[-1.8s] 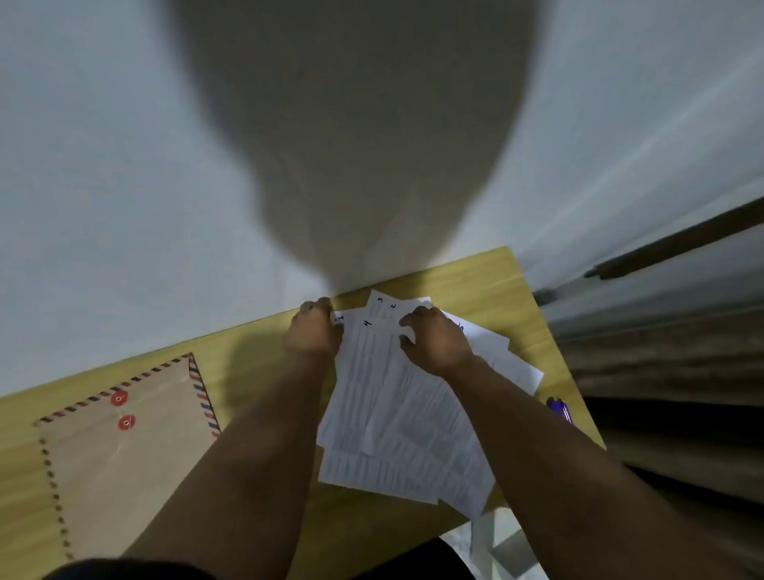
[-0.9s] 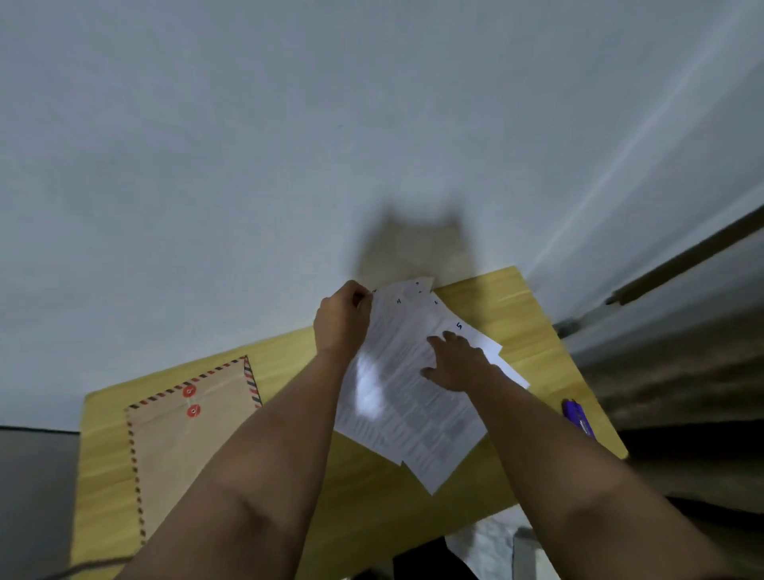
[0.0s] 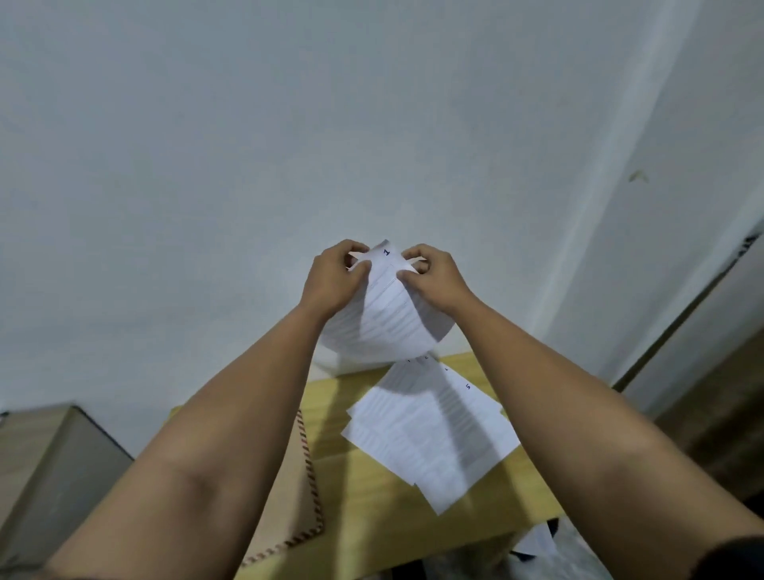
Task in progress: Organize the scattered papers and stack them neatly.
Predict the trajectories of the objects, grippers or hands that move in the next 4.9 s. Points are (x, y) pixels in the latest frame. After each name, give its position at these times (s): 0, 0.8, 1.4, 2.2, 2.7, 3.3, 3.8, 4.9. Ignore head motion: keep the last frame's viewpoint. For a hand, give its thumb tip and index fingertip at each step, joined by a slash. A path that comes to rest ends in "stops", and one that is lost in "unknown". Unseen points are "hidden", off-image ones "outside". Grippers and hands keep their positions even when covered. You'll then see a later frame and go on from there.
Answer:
printed paper sheet: (382, 313) (378, 408) (377, 401) (362, 399) (351, 379) (337, 374) (347, 352) (354, 349)
printed paper sheet: hidden hidden (424, 411) (437, 394) (429, 313) (420, 325) (434, 332) hidden
left hand: (365, 261)/(368, 252) (364, 346)/(377, 338) (368, 354)/(379, 346) (358, 337)/(373, 328) (331, 302)/(350, 284) (311, 290)/(327, 268) (327, 286)/(335, 260) (334, 287)/(328, 291)
right hand: (401, 276)/(402, 264) (425, 358)/(426, 352) (424, 360)/(426, 358) (431, 319)/(428, 321) (413, 263)/(409, 264) (373, 258)/(371, 267) (379, 253)/(377, 261) (374, 273)/(370, 274)

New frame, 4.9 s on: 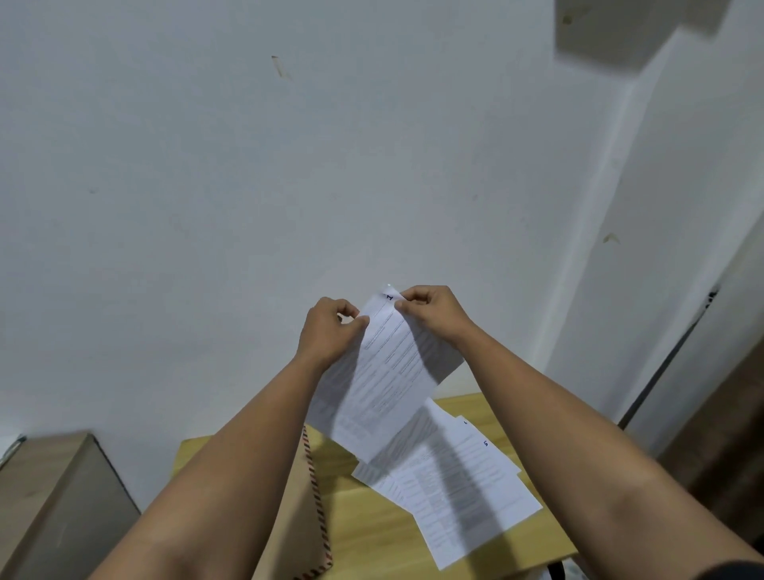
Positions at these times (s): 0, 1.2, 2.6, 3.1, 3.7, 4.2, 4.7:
printed paper sheet: (380, 371) (365, 437) (378, 385) (364, 379) (351, 375) (362, 361) (371, 397)
printed paper sheet: hidden (434, 442) (423, 336) (429, 344) hidden hidden hidden
left hand: (365, 317)/(359, 320) (363, 405)/(376, 395) (363, 351)/(365, 359) (335, 324)/(339, 329) (331, 326)/(337, 330) (344, 325)/(341, 319) (354, 363)/(355, 368)
right hand: (398, 306)/(395, 307) (437, 404)/(436, 401) (439, 300)/(432, 297) (396, 301)/(390, 305) (363, 299)/(370, 312) (382, 305)/(379, 296) (407, 354)/(408, 354)

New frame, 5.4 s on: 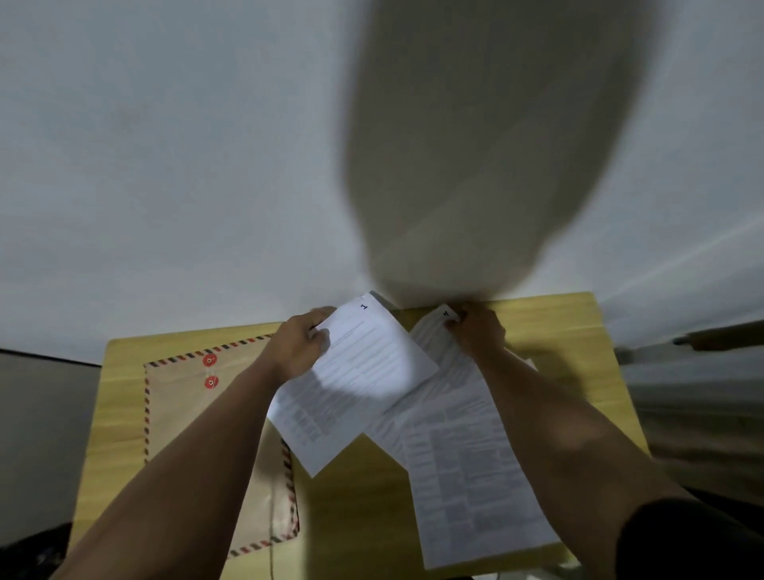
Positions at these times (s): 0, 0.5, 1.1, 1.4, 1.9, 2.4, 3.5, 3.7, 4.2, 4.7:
printed paper sheet: (344, 380) (312, 423) outside outside (424, 499) (433, 401) (419, 442) (389, 476) outside outside
printed paper sheet: (430, 389) (417, 394) outside hidden hidden hidden hidden hidden hidden hidden
printed paper sheet: (475, 460) (475, 460) (475, 460) (475, 460) (475, 460) (502, 461) (515, 478) (522, 488) outside hidden
left hand: (318, 335)/(344, 330) (302, 369)/(283, 397) (104, 547)/(135, 530) (106, 530)/(109, 545) (367, 420)/(396, 382) (418, 353)/(438, 342) (396, 398)/(413, 403) (355, 437)/(358, 442) outside outside
right hand: (446, 321)/(454, 313) (442, 319)/(449, 338) (280, 523)/(249, 518) outside (533, 418)/(521, 388) (568, 431)/(588, 429) (563, 425)/(571, 434) (563, 427)/(604, 453) outside outside

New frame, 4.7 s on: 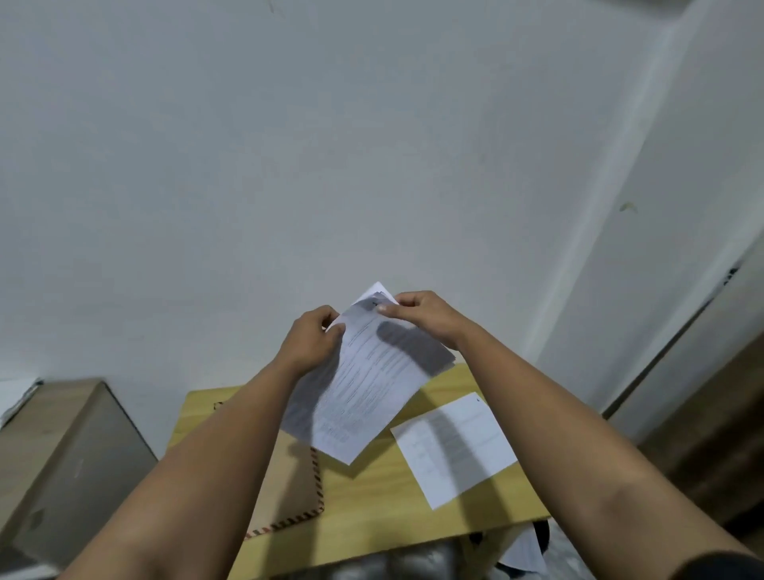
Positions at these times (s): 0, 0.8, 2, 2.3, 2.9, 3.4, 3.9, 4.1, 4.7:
printed paper sheet: (356, 377) (413, 401) (378, 362) (357, 363) (346, 345) (393, 381) (435, 329) (445, 332) (452, 316)
printed paper sheet: (456, 447) (459, 459) (442, 349) (430, 333) (410, 312) (396, 296) (427, 269) (429, 265) hidden
left hand: (338, 328)/(336, 335) (396, 371)/(392, 378) (358, 338)/(361, 342) (329, 315)/(331, 314) (303, 303)/(309, 306) (342, 318)/(347, 317) (399, 307)/(396, 310) (405, 304)/(404, 308) (418, 301)/(416, 312)
right hand: (378, 306)/(385, 321) (472, 415)/(495, 407) (437, 328)/(428, 331) (395, 303)/(393, 312) (396, 315)/(401, 313) (434, 336)/(436, 329) (468, 317)/(472, 312) (477, 309)/(485, 307) (485, 295)/(488, 292)

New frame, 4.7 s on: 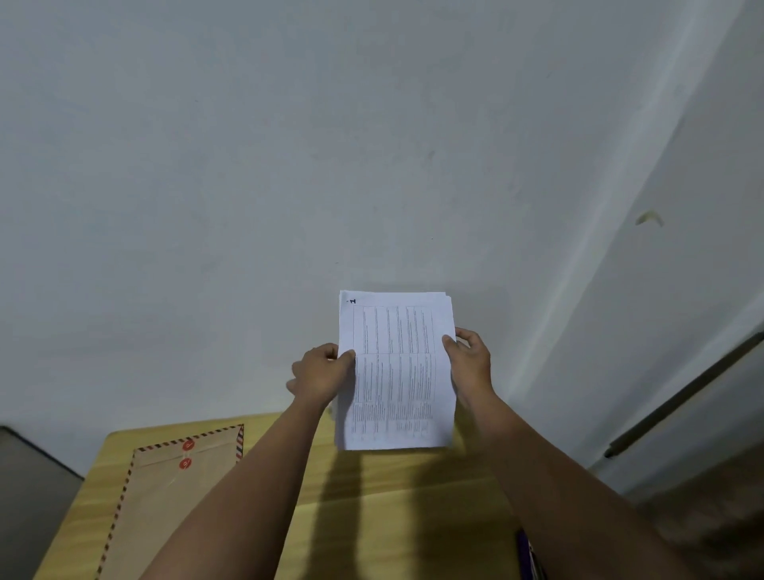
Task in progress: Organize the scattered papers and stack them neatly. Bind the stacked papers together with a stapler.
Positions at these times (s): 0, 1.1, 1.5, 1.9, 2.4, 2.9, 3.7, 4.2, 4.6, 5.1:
printed paper sheet: (395, 371) (380, 447) (385, 453) (376, 475) (360, 456) (380, 470) (368, 513) (335, 500) (305, 485) (282, 484)
purple stapler: (528, 556) (528, 556) (528, 556) (528, 556) (528, 556) (528, 556) (512, 553) (468, 472) (428, 442) (393, 436)
left hand: (348, 352)/(345, 368) (330, 425)/(344, 415) (328, 409)/(341, 420) (329, 397)/(328, 416) (351, 384)/(344, 403) (372, 429)/(378, 433) (360, 473)/(364, 482) (328, 456)/(327, 465) (296, 442)/(291, 453) (274, 431)/(265, 445)
right hand: (444, 339)/(448, 334) (406, 436)/(407, 431) (412, 439)/(410, 433) (413, 430)/(410, 423) (375, 396)/(378, 406) (413, 415)/(417, 429) (507, 557)/(523, 554) (467, 473)/(462, 480) (414, 445)/(416, 446) (377, 435)/(371, 426)

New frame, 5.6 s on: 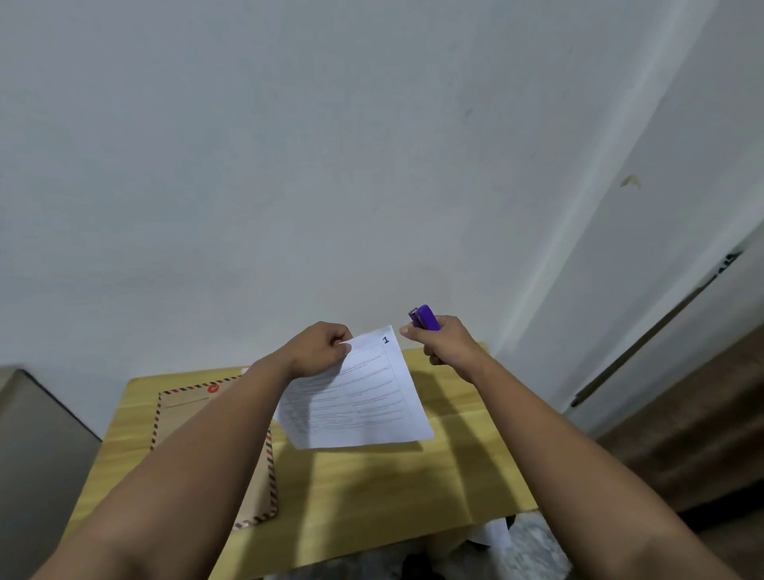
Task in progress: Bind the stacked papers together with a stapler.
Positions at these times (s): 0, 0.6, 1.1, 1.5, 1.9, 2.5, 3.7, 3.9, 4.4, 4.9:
printed paper sheet: (346, 395) (369, 373) (364, 385) (374, 383) (368, 405) (372, 400) (369, 425) (372, 429) (407, 426) (417, 423)
purple stapler: (426, 323) (431, 311) (435, 320) (439, 322) (431, 323) (424, 321) (473, 399) (484, 433) (492, 410) (506, 432)
left hand: (345, 346)/(342, 357) (370, 320)/(373, 331) (378, 320)/(384, 326) (385, 311)/(384, 322) (393, 317)/(392, 325) (396, 319)/(395, 326) (386, 368)/(391, 372) (392, 382)/(398, 385) (418, 382)/(423, 385) (398, 386)/(389, 376)
right hand: (402, 331)/(415, 336) (406, 310)/(423, 329) (406, 323)/(423, 339) (414, 315)/(419, 335) (410, 326)/(414, 337) (405, 325)/(420, 338) (462, 405)/(473, 417) (473, 450)/(484, 445) (482, 419)/(496, 412) (475, 401)/(482, 389)

